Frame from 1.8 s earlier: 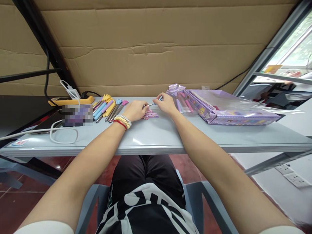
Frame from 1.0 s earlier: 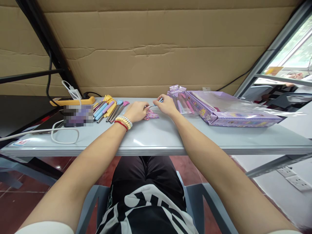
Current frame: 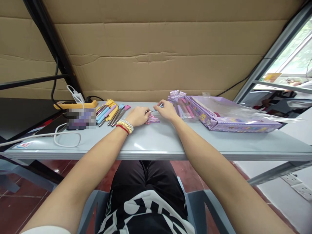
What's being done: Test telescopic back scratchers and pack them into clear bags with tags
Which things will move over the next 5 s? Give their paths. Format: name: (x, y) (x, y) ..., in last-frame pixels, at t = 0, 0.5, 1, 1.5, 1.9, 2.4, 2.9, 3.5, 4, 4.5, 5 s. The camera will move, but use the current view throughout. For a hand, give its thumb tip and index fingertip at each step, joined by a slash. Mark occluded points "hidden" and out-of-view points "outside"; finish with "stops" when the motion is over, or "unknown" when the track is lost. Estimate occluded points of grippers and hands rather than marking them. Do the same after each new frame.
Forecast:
light blue telescopic back scratcher: (151, 111) (151, 111) (151, 111) (151, 111) (151, 111) (151, 111) (151, 110) (151, 105) (152, 105) (156, 104) (156, 103)
left hand: (149, 113)/(150, 114) (149, 113)/(150, 114) (150, 112)/(150, 113) (150, 113)/(150, 114) (150, 113)/(151, 114) (150, 113)/(151, 113) (149, 111)/(149, 113) (151, 106)/(151, 110) (153, 106)/(151, 111) (152, 107)/(151, 113) (150, 108)/(148, 113)
right hand: (154, 107)/(158, 108) (154, 107)/(158, 108) (154, 107)/(157, 108) (154, 107)/(157, 108) (154, 107)/(157, 108) (154, 107)/(157, 108) (153, 104)/(157, 103) (154, 103)/(153, 102) (154, 102)/(154, 102) (165, 89)/(166, 95) (165, 89)/(165, 96)

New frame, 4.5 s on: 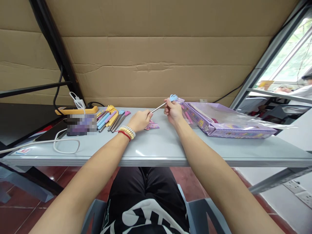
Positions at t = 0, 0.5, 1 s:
right hand: (164, 96)/(165, 101) (164, 96)/(164, 103) (179, 87)/(176, 97)

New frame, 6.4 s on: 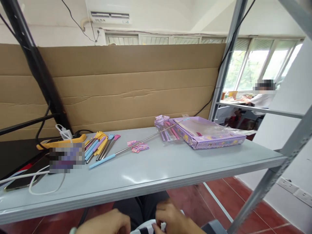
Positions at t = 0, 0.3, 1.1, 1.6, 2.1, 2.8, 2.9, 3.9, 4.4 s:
light blue telescopic back scratcher: (138, 144) (139, 142) (159, 113) (142, 124) (146, 125) (147, 135) (143, 132) (141, 135) (142, 134)
left hand: outside (136, 140)/(132, 141) (130, 134)/(129, 138) (109, 126)/(110, 126) (103, 130)/(100, 133) (146, 137)/(146, 137) (142, 134)/(142, 137) (140, 137)/(140, 136) (142, 137)/(143, 135)
right hand: (154, 221)/(160, 223) (159, 121)/(165, 128) (171, 116)/(171, 121) (210, 115)/(202, 117) (200, 112)/(193, 118) (154, 121)/(151, 130) (151, 124)/(151, 128) (146, 129)/(149, 127) (146, 130)/(149, 132)

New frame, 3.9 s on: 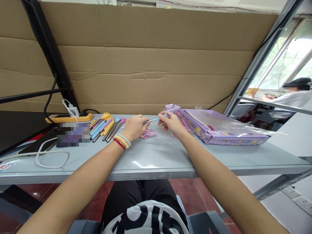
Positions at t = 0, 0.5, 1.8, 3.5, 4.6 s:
light blue telescopic back scratcher: (149, 122) (150, 121) (151, 120) (152, 108) (144, 120)
left hand: (148, 123)/(149, 122) (151, 123)/(152, 122) (150, 122)/(150, 123) (138, 112)/(139, 113) (145, 122)/(144, 121)
right hand: (157, 115)/(159, 114) (157, 116)/(158, 119) (159, 113)/(160, 120) (169, 96)/(169, 107) (151, 116)/(155, 123)

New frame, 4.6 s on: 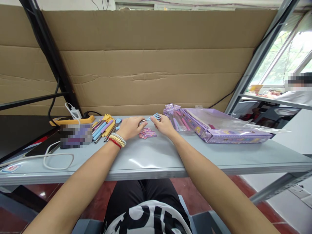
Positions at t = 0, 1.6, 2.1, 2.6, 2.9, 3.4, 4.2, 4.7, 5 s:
light blue telescopic back scratcher: (144, 120) (143, 107) (151, 107) (152, 110) (147, 118) (146, 121) (155, 116) (156, 117) (159, 117)
left hand: (145, 123)/(144, 122) (120, 108)/(120, 111) (100, 106)/(103, 106) (113, 112)/(115, 112) (149, 119)/(146, 122) (147, 123)/(145, 123) (144, 122)/(138, 127) (144, 123)/(142, 122) (146, 123)/(145, 123)
right hand: (151, 117)/(155, 123) (186, 98)/(184, 109) (222, 110)/(214, 113) (210, 101)/(201, 111) (154, 111)/(155, 122) (155, 115)/(158, 125) (167, 109)/(168, 118) unknown

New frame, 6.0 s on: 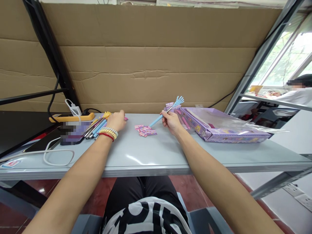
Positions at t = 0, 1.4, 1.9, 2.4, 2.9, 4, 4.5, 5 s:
light blue telescopic back scratcher: (166, 112) (166, 113) (166, 112) (167, 112) (159, 110) (147, 107) stops
left hand: (125, 121)/(125, 117) (133, 118)/(132, 120) (143, 113)/(143, 115) (157, 123)/(155, 125) (152, 118)/(151, 120) (145, 110)/(144, 113) stops
right hand: (160, 109)/(161, 115) (159, 110)/(160, 117) (159, 109)/(161, 117) (158, 110)/(161, 117) (154, 114)/(157, 121) unknown

